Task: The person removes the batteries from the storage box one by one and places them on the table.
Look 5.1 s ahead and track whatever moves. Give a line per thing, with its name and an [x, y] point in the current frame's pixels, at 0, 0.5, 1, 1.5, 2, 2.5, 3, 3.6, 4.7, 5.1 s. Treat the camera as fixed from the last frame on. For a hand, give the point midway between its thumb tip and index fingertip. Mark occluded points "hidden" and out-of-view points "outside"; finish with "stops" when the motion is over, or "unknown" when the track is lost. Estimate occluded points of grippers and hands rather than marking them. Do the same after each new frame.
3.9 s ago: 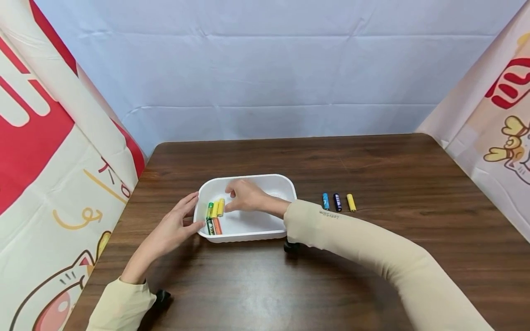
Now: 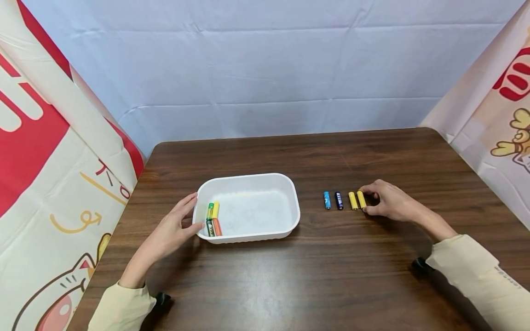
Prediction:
right hand: [366, 200] [367, 200] [367, 200] [336, 183] [282, 185] [239, 208] [226, 224] stops

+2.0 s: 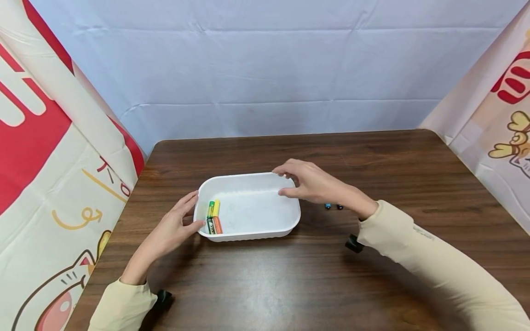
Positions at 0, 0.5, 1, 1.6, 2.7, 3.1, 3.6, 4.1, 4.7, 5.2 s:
orange battery: [218, 225] [218, 225] [218, 225] [218, 225] [216, 226] [220, 223] [236, 208] [281, 175] [363, 166] [373, 189]
right hand: [283, 184] [240, 206] [227, 222] [226, 226] [224, 227] [227, 224] [245, 214] [288, 180] [369, 171] [380, 192]

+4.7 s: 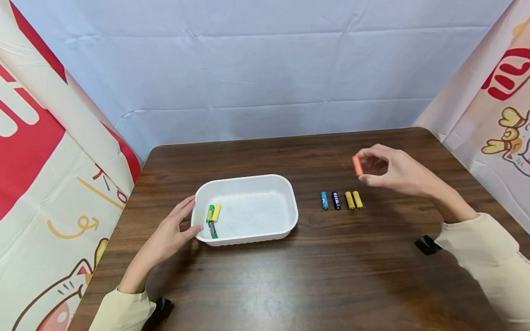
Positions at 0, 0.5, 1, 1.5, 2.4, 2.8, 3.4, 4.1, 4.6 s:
orange battery: [358, 165] [369, 189] [368, 195] stops
right hand: [364, 171] [376, 191] [375, 199] [372, 201] [373, 200] [373, 199] [373, 193] [284, 179] [239, 194]

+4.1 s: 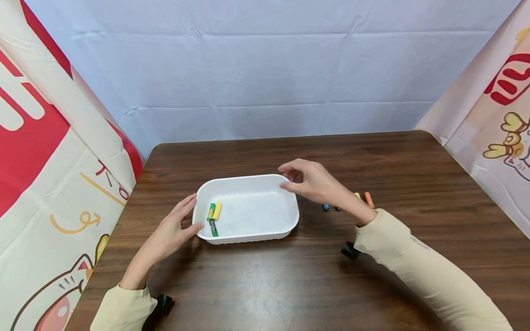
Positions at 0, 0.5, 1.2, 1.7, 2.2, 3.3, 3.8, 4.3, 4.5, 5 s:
pale yellow battery: [218, 211] [218, 211] [218, 211] [218, 211] [214, 210] [216, 199] [236, 186] [284, 170] [306, 162] [357, 162]
right hand: [286, 179] [241, 193] [231, 216] [229, 219] [225, 218] [224, 206] [242, 190] [291, 175] [311, 167] [362, 167]

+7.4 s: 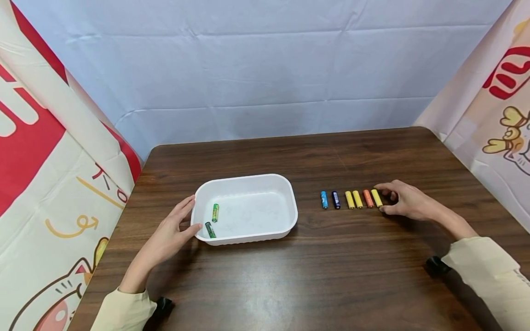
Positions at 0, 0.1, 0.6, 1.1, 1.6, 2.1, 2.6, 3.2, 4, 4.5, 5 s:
green and yellow battery: [215, 212] [215, 212] [215, 212] [215, 212] [215, 212] [215, 212] [215, 212] [215, 212] [218, 196] [258, 174] [336, 160]
right hand: [383, 198] [383, 198] [366, 186] [304, 183] [254, 190] [231, 200] [222, 210] [222, 213] [229, 204] [267, 178] [341, 165]

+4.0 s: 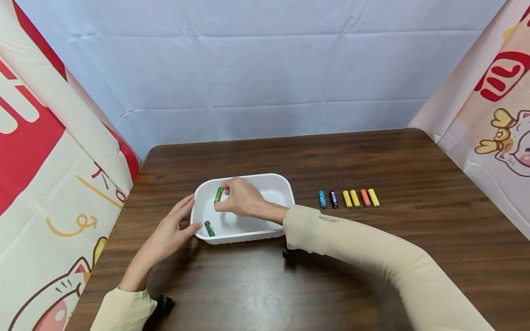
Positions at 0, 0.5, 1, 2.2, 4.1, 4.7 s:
green and yellow battery: [219, 195] [258, 172] [334, 158] [383, 195] stops
right hand: [229, 203] [266, 177] [338, 164] [388, 196] [350, 179] [281, 184]

